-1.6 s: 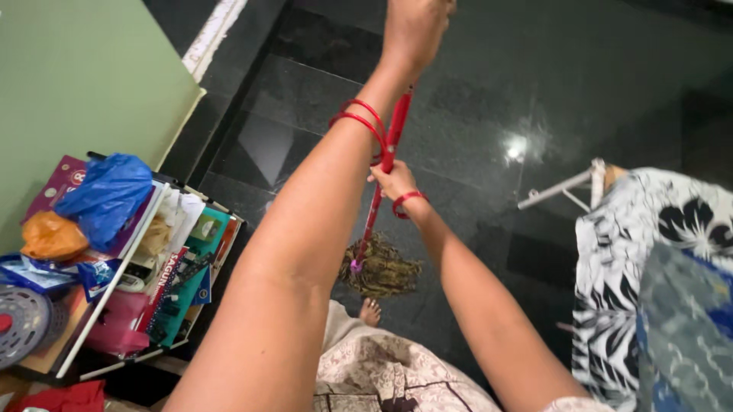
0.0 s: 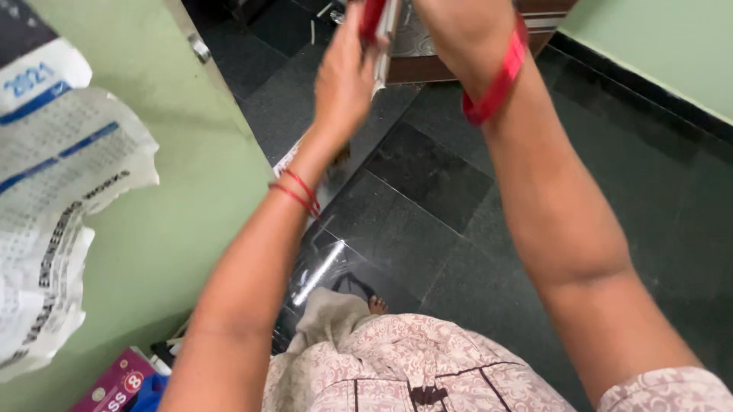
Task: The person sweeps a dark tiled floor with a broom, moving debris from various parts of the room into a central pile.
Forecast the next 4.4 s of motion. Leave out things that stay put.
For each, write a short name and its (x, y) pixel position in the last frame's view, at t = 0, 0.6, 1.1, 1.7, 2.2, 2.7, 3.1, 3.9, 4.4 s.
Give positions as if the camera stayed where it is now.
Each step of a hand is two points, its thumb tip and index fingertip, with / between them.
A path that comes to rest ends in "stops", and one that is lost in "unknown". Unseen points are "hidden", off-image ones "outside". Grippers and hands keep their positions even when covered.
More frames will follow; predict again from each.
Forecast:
red-handled string mop: (369, 34) (302, 23) outside outside outside outside outside outside outside
right hand: outside/(422, 11) outside outside outside outside outside outside outside outside

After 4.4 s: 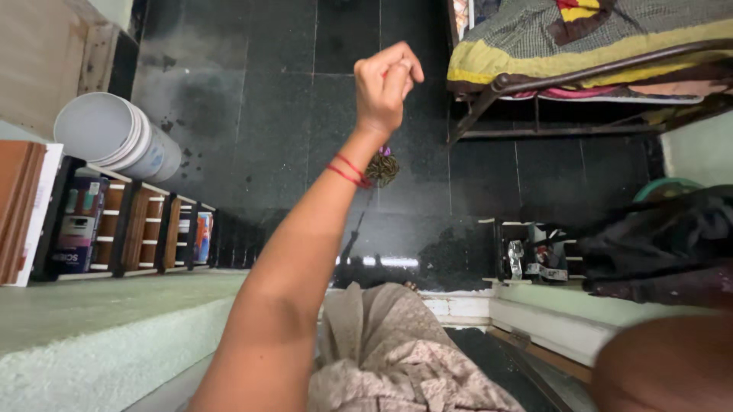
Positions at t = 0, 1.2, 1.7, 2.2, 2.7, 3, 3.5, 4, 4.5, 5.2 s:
red-handled string mop: (384, 158) (431, 91) outside (372, 35) outside outside outside outside outside outside
left hand: (405, 62)/(417, 81) outside/(459, 2) outside outside unknown

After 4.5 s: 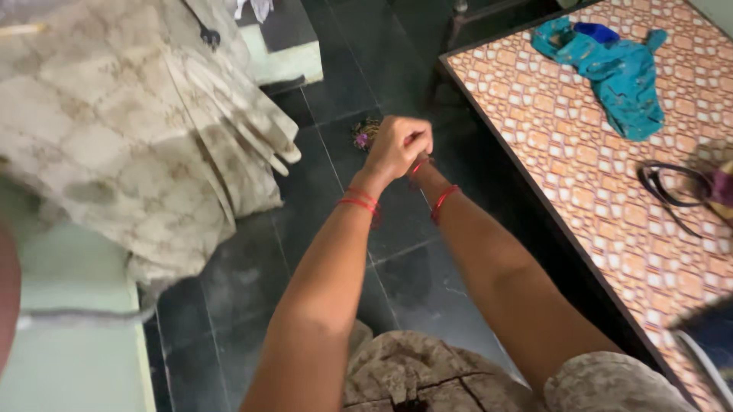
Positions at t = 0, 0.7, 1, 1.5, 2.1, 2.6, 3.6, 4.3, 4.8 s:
red-handled string mop: (366, 137) (350, 44) outside outside outside outside outside outside outside
left hand: (428, 138)/(425, 149) outside outside outside outside outside outside outside outside
right hand: (394, 136)/(391, 139) (354, 30)/(360, 12) outside outside outside outside outside outside outside

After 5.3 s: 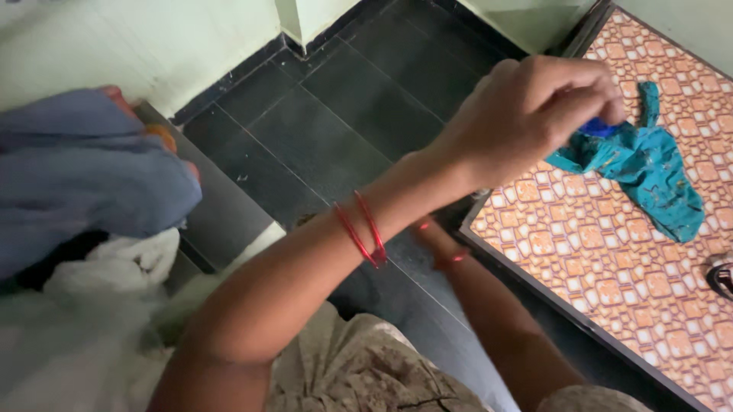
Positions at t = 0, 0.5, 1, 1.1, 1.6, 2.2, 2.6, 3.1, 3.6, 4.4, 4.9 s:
red-handled string mop: (309, 220) (369, 173) (150, 88) (143, 63) (193, 31) (389, 65) (381, 74) (214, 40) (291, 19) outside outside
left hand: (590, 104)/(592, 130) (331, 55)/(348, 90) outside/(201, 1) (194, 25)/(206, 46) outside outside outside outside outside outside outside
right hand: (380, 207)/(377, 193) (364, 148)/(364, 140) (214, 99)/(203, 99) (209, 80)/(188, 79) (203, 49)/(216, 55) (385, 100)/(403, 102) (381, 116)/(399, 124) (249, 66)/(241, 84) (382, 17)/(368, 16) outside/(395, 5) outside

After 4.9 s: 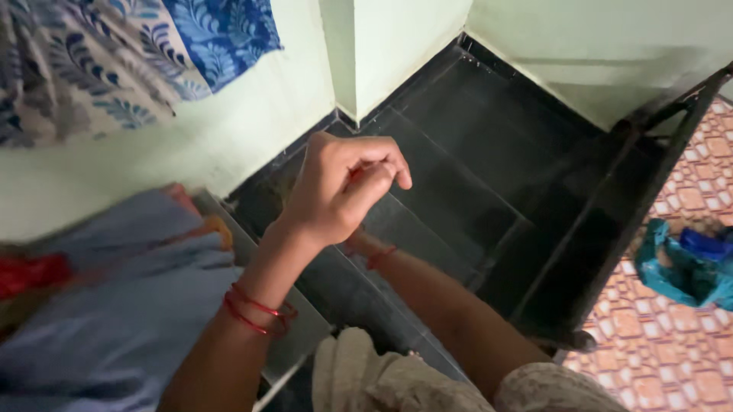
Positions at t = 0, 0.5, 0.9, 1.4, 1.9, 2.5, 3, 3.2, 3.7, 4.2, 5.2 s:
red-handled string mop: (286, 195) (340, 119) (491, 188) (527, 148) (486, 41) (565, 88) (581, 84) (522, 57) outside (547, 58) (676, 222)
left hand: (385, 170)/(396, 186) (390, 140)/(404, 143) (486, 168)/(488, 178) (537, 89)/(543, 111) (610, 20)/(599, 43) outside/(604, 14) outside/(571, 13) (536, 7)/(533, 22) outside (578, 9)/(570, 29) outside
right hand: (381, 184)/(389, 197) (364, 145)/(361, 140) (477, 206)/(481, 201) (507, 166)/(511, 162) (550, 86)/(544, 100) (532, 120)/(542, 120) (542, 118)/(544, 119) (518, 84)/(512, 85) (440, 21)/(442, 29) (510, 93)/(515, 95) (607, 236)/(609, 233)

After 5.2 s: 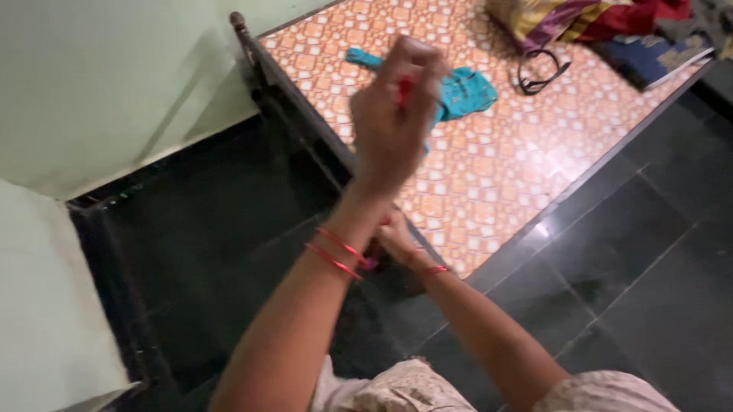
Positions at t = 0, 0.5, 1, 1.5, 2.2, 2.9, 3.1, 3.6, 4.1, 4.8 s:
red-handled string mop: (380, 223) (388, 212) (414, 263) outside (635, 309) outside outside outside outside outside
left hand: (435, 61)/(438, 71) (403, 101)/(411, 117) (473, 227)/(487, 237) outside outside outside outside outside outside outside
right hand: (367, 225)/(364, 219) (358, 234)/(364, 241) (376, 271)/(382, 272) (428, 408)/(427, 382) (545, 320)/(532, 304) outside outside outside (672, 295)/(667, 284) (632, 225)/(624, 222)

